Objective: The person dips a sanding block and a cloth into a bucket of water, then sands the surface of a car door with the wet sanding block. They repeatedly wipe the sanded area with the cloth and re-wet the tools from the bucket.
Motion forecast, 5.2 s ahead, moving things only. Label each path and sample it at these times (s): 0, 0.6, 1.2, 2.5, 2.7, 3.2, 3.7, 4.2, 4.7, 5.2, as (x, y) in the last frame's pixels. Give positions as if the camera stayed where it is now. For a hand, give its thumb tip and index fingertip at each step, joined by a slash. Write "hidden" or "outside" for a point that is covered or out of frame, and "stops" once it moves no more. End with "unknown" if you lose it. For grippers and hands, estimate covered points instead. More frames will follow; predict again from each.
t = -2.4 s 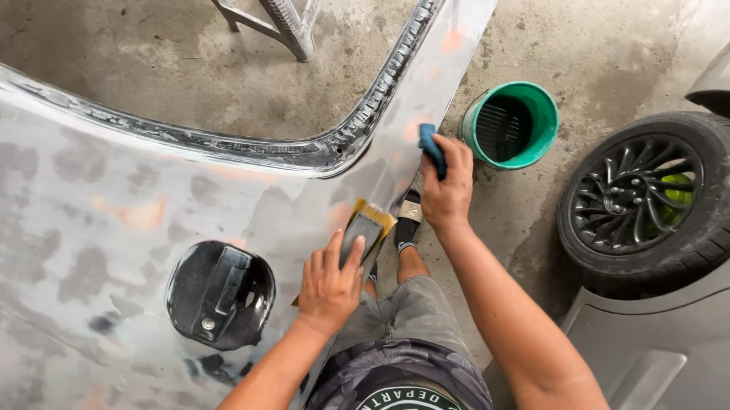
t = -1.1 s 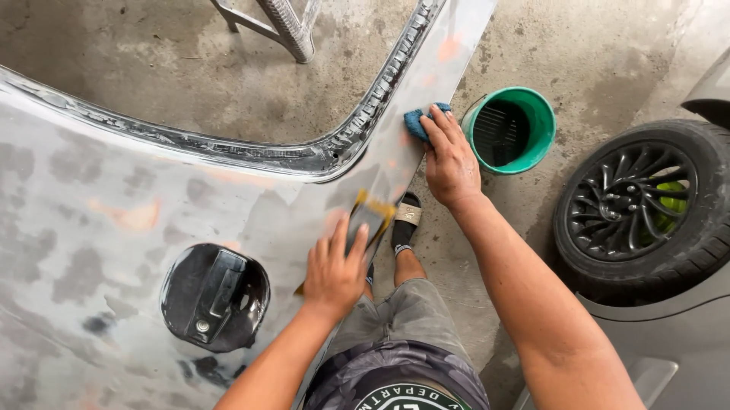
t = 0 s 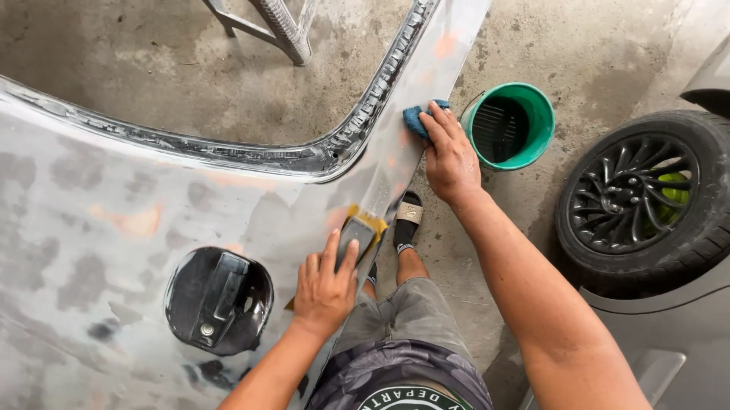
sanding block wrapped in sandpaper: (341, 262) (318, 256) (313, 236) (344, 211) (367, 168) (377, 169) (366, 207) (351, 248) (324, 269) (332, 242)
left hand: (354, 266)/(358, 235) (336, 262)/(341, 229) (327, 251)/(333, 221) (358, 213)/(362, 182) (376, 173)/(380, 140) (385, 178)/(392, 145) (379, 207)/(384, 177) (364, 257)/(370, 228) (335, 280)/(337, 250) (343, 256)/(348, 224)

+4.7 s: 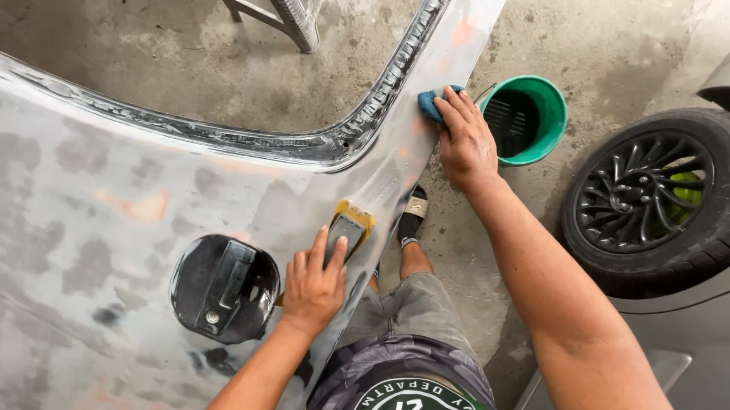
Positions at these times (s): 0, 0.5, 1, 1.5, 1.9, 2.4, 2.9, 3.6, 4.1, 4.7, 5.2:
sanding block wrapped in sandpaper: (330, 259) (338, 231) (346, 197) (368, 173) (347, 214) (351, 252) (329, 268) (268, 282) (261, 287) (271, 293) (337, 250)
blue cloth: (439, 104) (445, 100) (443, 102) (444, 103) (439, 107) (431, 100) (438, 70) (363, 207) (333, 259) (400, 160) (396, 156)
left hand: (341, 270)/(343, 239) (349, 246)/(354, 213) (359, 210)/(367, 175) (375, 179)/(387, 149) (360, 218)/(364, 186) (364, 262)/(369, 233) (345, 282)/(341, 248) (287, 286)/(261, 255) (279, 294)/(249, 266) (291, 300)/(268, 266) (350, 257)/(351, 227)
right hand: (444, 125)/(440, 96) (448, 125)/(442, 94) (450, 126)/(443, 95) (450, 126)/(444, 95) (445, 127)/(440, 98) (437, 122)/(434, 91) (424, 97)/(436, 55) (380, 234)/(351, 198) (299, 308)/(288, 264) (403, 180)/(390, 152) (406, 178)/(393, 153)

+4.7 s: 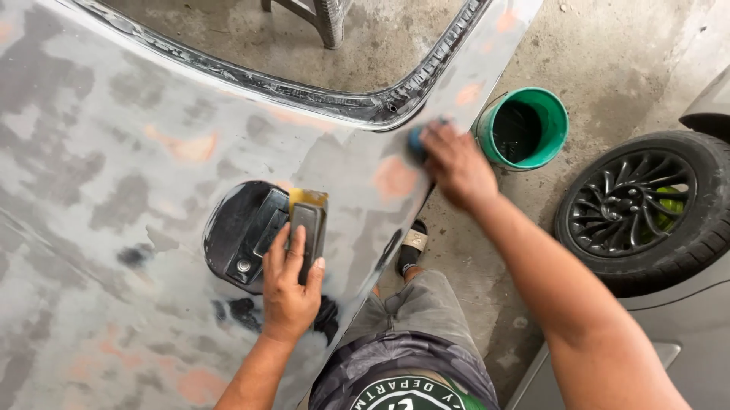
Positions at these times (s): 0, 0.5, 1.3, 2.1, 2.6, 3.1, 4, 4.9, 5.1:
sanding block wrapped in sandpaper: (302, 253) (363, 222) (404, 135) (377, 202) (375, 187) (378, 166) (395, 136) (386, 191) (411, 142)
blue cloth: (428, 141) (424, 138) (468, 56) (458, 69) (456, 70) (456, 73) (449, 69) stops
left hand: (321, 262)/(301, 226) (374, 230)/(378, 199) (420, 140)/(426, 108) (386, 215)/(394, 184) (388, 196)/(395, 164) (388, 177)/(400, 144) (408, 145)/(413, 112) (397, 199)/(408, 169) (415, 155)/(433, 124)
right hand: (428, 160)/(419, 133) (431, 159)/(421, 134) (469, 76)/(464, 50) (455, 90)/(450, 65) (454, 94)/(448, 67) (456, 94)/(451, 65) (447, 94)/(443, 69) (451, 88)/(439, 67) (459, 84)/(441, 68)

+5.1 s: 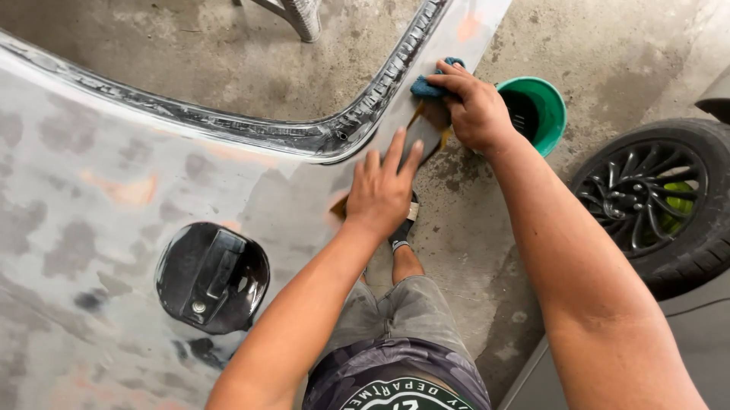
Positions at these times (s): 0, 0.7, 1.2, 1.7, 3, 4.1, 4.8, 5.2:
sanding block wrapped in sandpaper: (394, 164) (328, 239) (268, 236) (294, 245) (459, 143) (440, 143) (439, 141) (447, 148)
blue cloth: (436, 80) (448, 66) (351, 273) (379, 193) (520, 108) (468, 133) (456, 129) (473, 124)
left hand: (399, 177)/(417, 143) (343, 250)/(343, 215) (289, 249)/(268, 213) (312, 255)/(298, 221) (465, 131)/(457, 127) (440, 134)/(441, 134) (442, 129)/(437, 128) (446, 136)/(446, 135)
right hand: (444, 97)/(424, 80) (427, 94)/(441, 54) (311, 328)/(302, 287) (371, 225)/(346, 203) (535, 127)/(527, 123) (466, 137)/(469, 132) (455, 133)/(458, 131) (464, 120)/(473, 117)

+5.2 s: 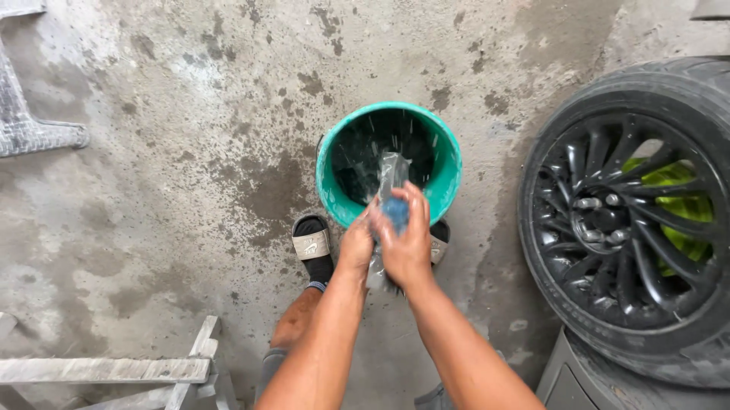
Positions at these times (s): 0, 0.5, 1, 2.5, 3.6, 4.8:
sanding block wrapped in sandpaper: (386, 219) (402, 259) (437, 302) outside outside outside
blue cloth: (395, 212) (442, 205) outside outside (139, 296) (102, 370)
left hand: (376, 205)/(383, 190) (401, 244)/(410, 217) (431, 295)/(442, 254) outside outside outside
right hand: (375, 212)/(393, 196) (450, 179)/(449, 194) outside outside (159, 304)/(97, 270) (154, 393)/(82, 368)

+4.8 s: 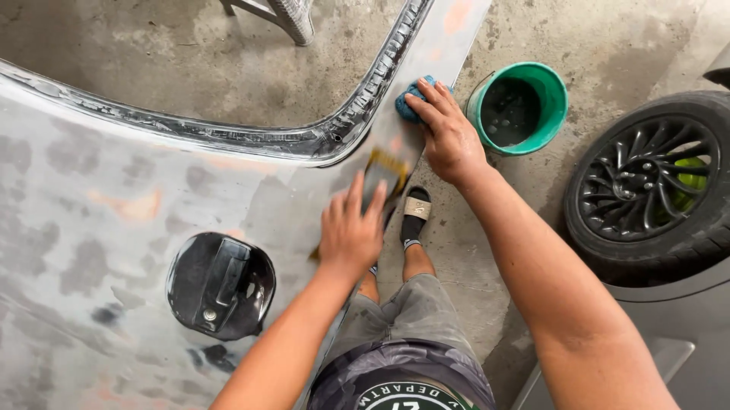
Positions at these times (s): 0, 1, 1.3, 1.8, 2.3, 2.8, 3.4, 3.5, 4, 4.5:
sanding block wrapped in sandpaper: (363, 210) (335, 256) (369, 164) (352, 218) (345, 253) (340, 262) (334, 251) (349, 219) (332, 240) (312, 239)
left hand: (375, 215)/(382, 183) (346, 268)/(353, 234) (382, 169)/(392, 137) (368, 224)/(375, 192) (360, 256)/(368, 224) (355, 269)/(362, 238) (347, 262)/(355, 229) (367, 223)/(370, 192) (348, 244)/(355, 213) (326, 251)/(336, 220)

